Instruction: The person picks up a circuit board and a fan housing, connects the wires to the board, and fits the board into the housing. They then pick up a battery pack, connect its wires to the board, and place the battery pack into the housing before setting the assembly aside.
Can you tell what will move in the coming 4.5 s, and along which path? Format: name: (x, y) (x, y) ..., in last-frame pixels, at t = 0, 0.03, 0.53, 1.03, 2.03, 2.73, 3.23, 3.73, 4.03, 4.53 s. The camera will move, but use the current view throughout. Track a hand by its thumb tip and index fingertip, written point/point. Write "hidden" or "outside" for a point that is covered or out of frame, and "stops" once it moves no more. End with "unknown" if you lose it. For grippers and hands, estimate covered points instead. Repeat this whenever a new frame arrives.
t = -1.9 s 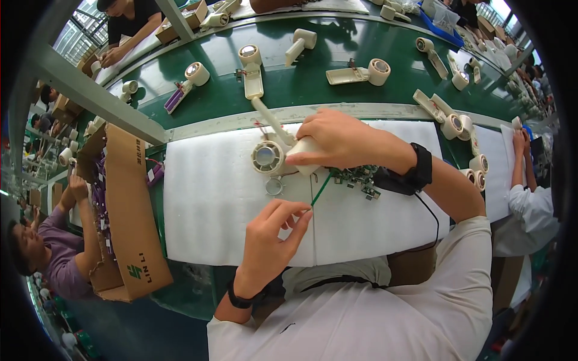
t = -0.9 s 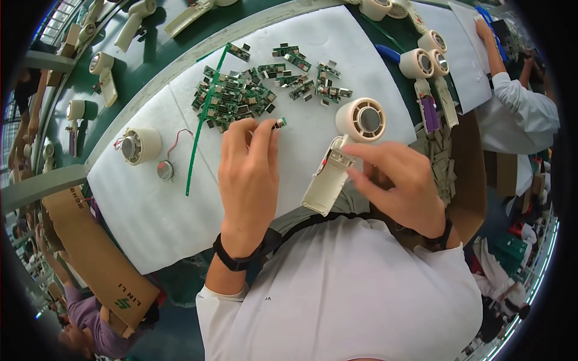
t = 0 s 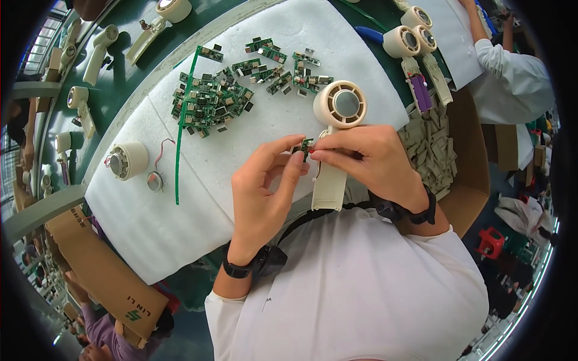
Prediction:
cream handheld fan housing: (336, 134) (336, 134) (344, 135) (344, 130) (354, 126) (357, 120) (358, 117) (358, 114) (355, 126) (352, 131)
small green circuit board: (303, 147) (303, 149) (312, 154) (318, 150) (328, 138) (329, 133) (336, 132) (343, 134) (341, 142) (336, 142)
left hand: (297, 156)/(297, 139) (297, 158)/(298, 140) (304, 165)/(309, 143) (309, 165)/(314, 143) (321, 155)/(321, 129) (324, 150)/(324, 125) (327, 148)/(329, 121) (325, 148)/(333, 128) (325, 156)/(335, 136) (323, 156)/(334, 138)
right hand: (321, 156)/(319, 146) (321, 157)/(319, 146) (327, 162)/(327, 152) (331, 155)/(331, 145) (353, 157)/(345, 146) (348, 158)/(344, 139) (357, 137)/(351, 120) (358, 139)/(350, 127) (352, 149)/(347, 140) (340, 150)/(338, 140)

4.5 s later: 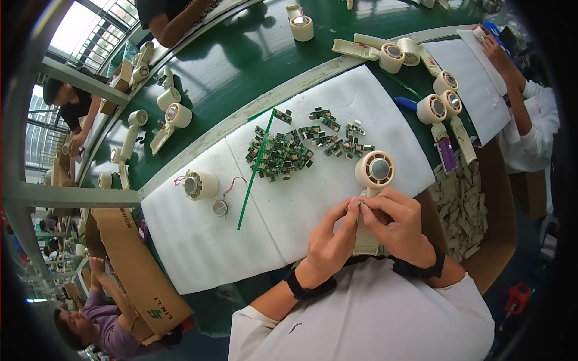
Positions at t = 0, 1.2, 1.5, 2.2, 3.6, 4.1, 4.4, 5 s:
cream handheld fan housing: (371, 195) (118, 129) stops
cream handheld fan housing: (300, 24) (290, 31) (340, 144) (392, 223) (380, 237) (363, 238) (363, 238) (358, 241)
small green circuit board: hidden hidden (258, 156) (367, 273) (358, 243) (342, 232) (341, 233) (340, 239)
left hand: (350, 214)/(358, 200) (254, 160)/(241, 141) (261, 163)/(254, 148) (366, 269)/(375, 258) (353, 238)/(361, 225) (341, 234)/(345, 213) stops
right hand: (363, 209)/(362, 202) (284, 33)/(287, 20) (401, 134)/(365, 123) (386, 234)/(376, 222) (369, 241)/(367, 231) (363, 253)/(356, 242) (353, 259)/(344, 254) (360, 234)/(362, 228)

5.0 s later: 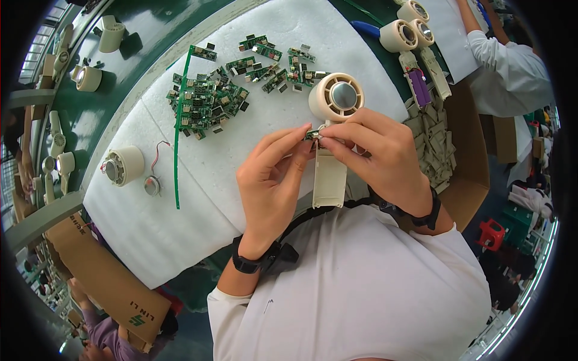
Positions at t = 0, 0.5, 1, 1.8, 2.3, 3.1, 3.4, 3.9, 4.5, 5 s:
cream handheld fan housing: (332, 131) (330, 131) (334, 129) (304, 36) outside stops
cream handheld fan housing: outside outside outside outside outside (361, 21) (349, 117) (346, 127) stops
small green circuit board: (312, 134) (313, 142) (319, 141) (232, 33) outside stops
small green circuit board: hidden hidden hidden hidden (245, 51) (290, 148) (335, 162) (354, 177) (319, 122) (341, 126)
left hand: (306, 149)/(308, 123) (300, 154)/(309, 130) (304, 157)/(311, 137) (241, 80)/(239, 52) (243, 53)/(247, 47) (282, 160)/(287, 138) (318, 171)/(332, 152) (334, 185)/(354, 167) (318, 138)/(320, 114) (328, 139)/(340, 114)
right hand: (330, 141)/(330, 130) (328, 143)/(327, 135) (321, 152)/(322, 145) (288, 24)/outside outside (382, 35)/(379, 12) (376, 119)/(361, 98) (353, 145)/(344, 133) (347, 131)/(344, 118) (354, 132)/(355, 124)

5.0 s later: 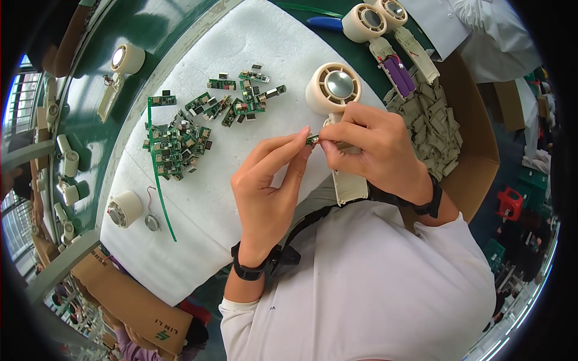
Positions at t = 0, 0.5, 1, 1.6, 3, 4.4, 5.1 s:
cream handheld fan housing: (339, 120) (340, 120) (335, 122) (335, 119) (334, 119) (77, 94) (77, 94)
cream handheld fan housing: hidden hidden hidden hidden hidden outside (343, 68)
small green circuit board: hidden hidden hidden hidden hidden (244, 108) (272, 134)
left hand: (301, 155)/(306, 129) (306, 149)/(311, 126) (305, 147)/(305, 121) (307, 152)/(309, 123) (306, 153)/(314, 127) (259, 123)/(253, 111) (268, 147)/(266, 135)
right hand: (329, 143)/(325, 136) (328, 149)/(324, 136) (338, 171)/(322, 168) (337, 151)/(329, 138) (333, 142)/(327, 135) outside (373, 110)/(362, 109)

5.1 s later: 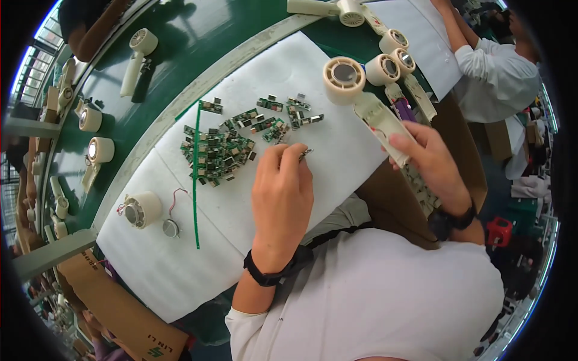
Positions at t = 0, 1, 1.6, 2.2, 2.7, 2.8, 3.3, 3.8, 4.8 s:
cream handheld fan housing: (363, 104) (362, 138) (363, 136) (368, 140) (367, 140) (368, 140) (367, 136) (359, 139) (362, 136)
small green circuit board: (304, 153) (344, 184) (330, 150) (340, 153) (341, 152) (344, 152) (344, 145) (332, 144) (337, 145)
left hand: (299, 166)/(300, 154) (344, 194)/(345, 174) (334, 161)/(331, 140) (337, 167)/(340, 140) (337, 165)/(341, 139) (339, 166)/(345, 140) (341, 155)/(339, 132) (335, 155)/(333, 135) (335, 155)/(329, 134)
right hand: (386, 134)/(374, 137) (350, 162)/(345, 146) (349, 155)/(345, 148) (354, 158)/(353, 151) (354, 154)/(355, 148) (355, 152)/(355, 146) (357, 150)/(355, 141) (358, 176)/(351, 166) (353, 149)/(351, 138)

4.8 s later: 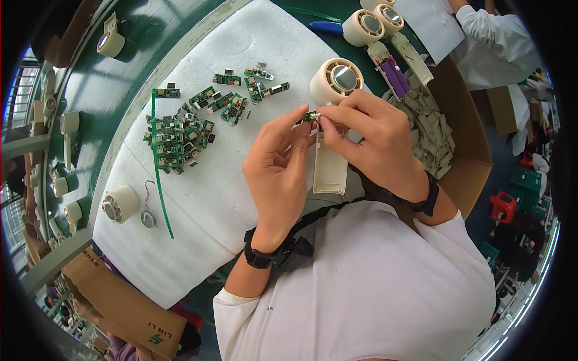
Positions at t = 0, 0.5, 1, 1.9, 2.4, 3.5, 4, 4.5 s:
cream handheld fan housing: (333, 116) (335, 112) (316, 106) (127, 35) stops
cream handheld fan housing: hidden hidden outside outside outside (312, 117) stops
small green circuit board: (310, 116) (320, 119) (319, 124) (122, 17) hidden hidden hidden hidden
left hand: (305, 131)/(299, 105) (310, 138)/(314, 111) (305, 143)/(312, 118) (271, 122)/(270, 107) (270, 138)/(271, 122) (362, 193)/(370, 179) (402, 206)/(387, 173) (403, 197)/(385, 180)
right hand: (328, 123)/(325, 112) (328, 129)/(326, 120) (335, 86)/(330, 45) outside outside (331, 105)/(320, 74) (303, 68)/(286, 50) (307, 73)/(304, 52)

